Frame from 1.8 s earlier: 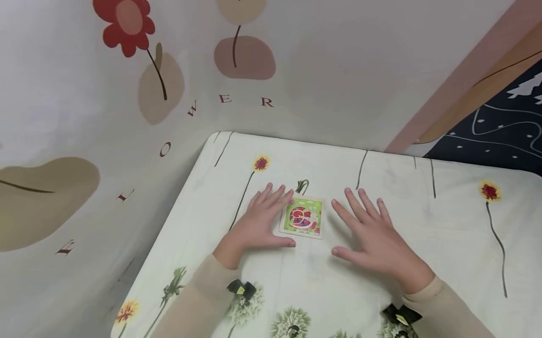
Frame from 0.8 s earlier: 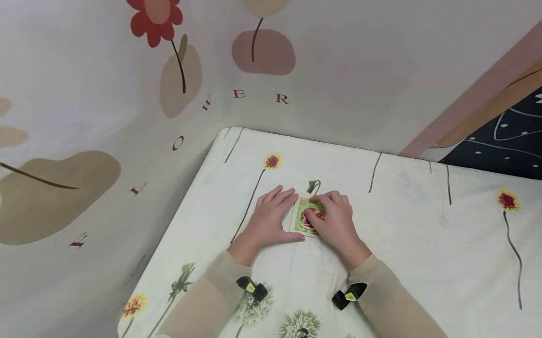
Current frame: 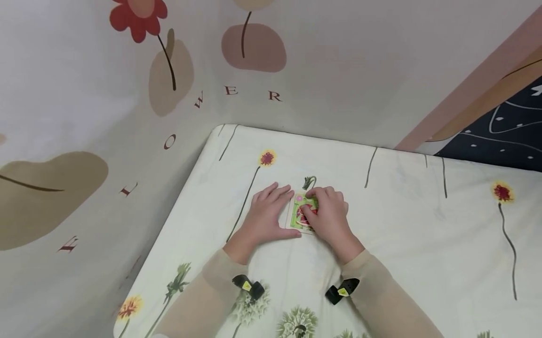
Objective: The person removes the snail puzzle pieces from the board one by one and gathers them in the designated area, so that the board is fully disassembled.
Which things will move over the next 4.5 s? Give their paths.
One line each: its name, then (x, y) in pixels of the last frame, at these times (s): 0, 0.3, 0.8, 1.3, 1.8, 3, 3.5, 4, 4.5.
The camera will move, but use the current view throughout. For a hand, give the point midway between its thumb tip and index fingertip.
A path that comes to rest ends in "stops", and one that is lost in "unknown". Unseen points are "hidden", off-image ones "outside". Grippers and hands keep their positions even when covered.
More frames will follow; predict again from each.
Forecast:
green corner puzzle piece with pink spot: (300, 199) (300, 199) (305, 202) (319, 204) (334, 205) (345, 202) (345, 202) hidden hidden
right hand: (297, 202) (296, 202) (295, 204) (308, 206) (327, 208) (338, 206) (336, 204) (317, 208) (306, 208)

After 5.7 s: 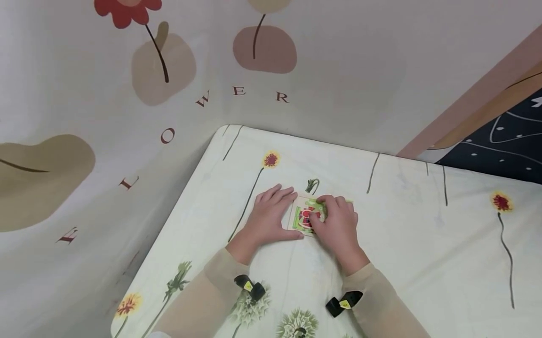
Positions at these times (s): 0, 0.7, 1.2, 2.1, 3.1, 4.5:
green edge puzzle piece: (313, 204) (314, 204) (315, 205) (330, 203) (362, 206) (363, 207)
right hand: (308, 208) (306, 207) (307, 207) (322, 204) (360, 207) (360, 208)

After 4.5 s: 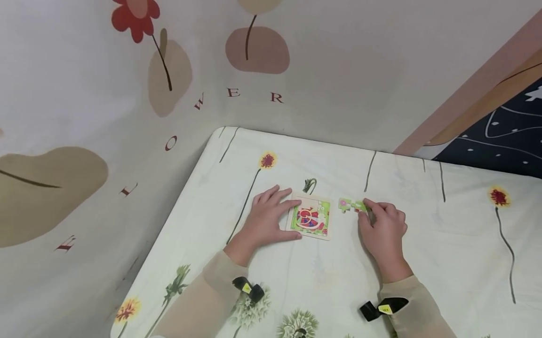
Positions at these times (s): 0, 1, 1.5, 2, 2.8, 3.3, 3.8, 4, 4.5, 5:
right hand: (357, 207) (358, 204) (345, 206) (326, 208) (318, 209) stops

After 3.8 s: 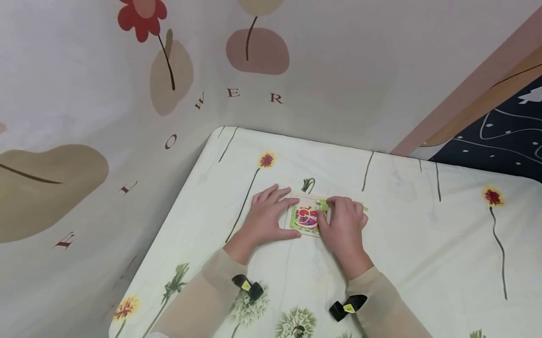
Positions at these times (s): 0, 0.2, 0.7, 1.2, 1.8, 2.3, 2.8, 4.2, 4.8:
green corner puzzle piece: (323, 206) (321, 205) (322, 207) (325, 208) (336, 209) (354, 211) (371, 211) (377, 212) (377, 212)
right hand: (316, 207) (314, 208) (311, 209) (313, 210) (329, 209) (348, 211) (365, 212) (372, 214) (355, 212)

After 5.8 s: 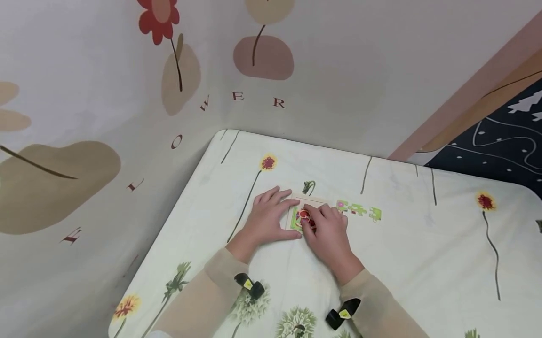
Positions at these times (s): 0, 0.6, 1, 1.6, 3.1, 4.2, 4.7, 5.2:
green and red edge puzzle piece: (300, 214) (301, 214) (302, 215) (301, 215) (304, 213) (343, 220) stops
right hand: (296, 214) (293, 215) (293, 216) (293, 218) (296, 213) (337, 222) stops

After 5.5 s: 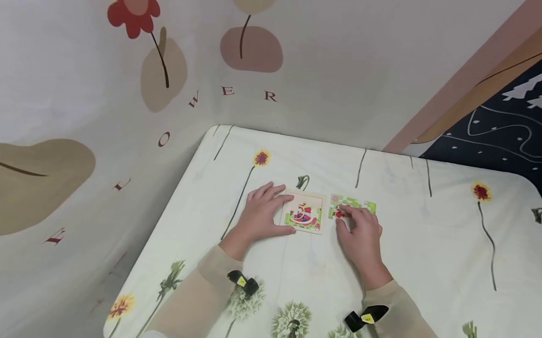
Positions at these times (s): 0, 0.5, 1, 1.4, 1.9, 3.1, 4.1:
right hand: (333, 214) (308, 212) (293, 207) (294, 207) (294, 207) (294, 206) (298, 210)

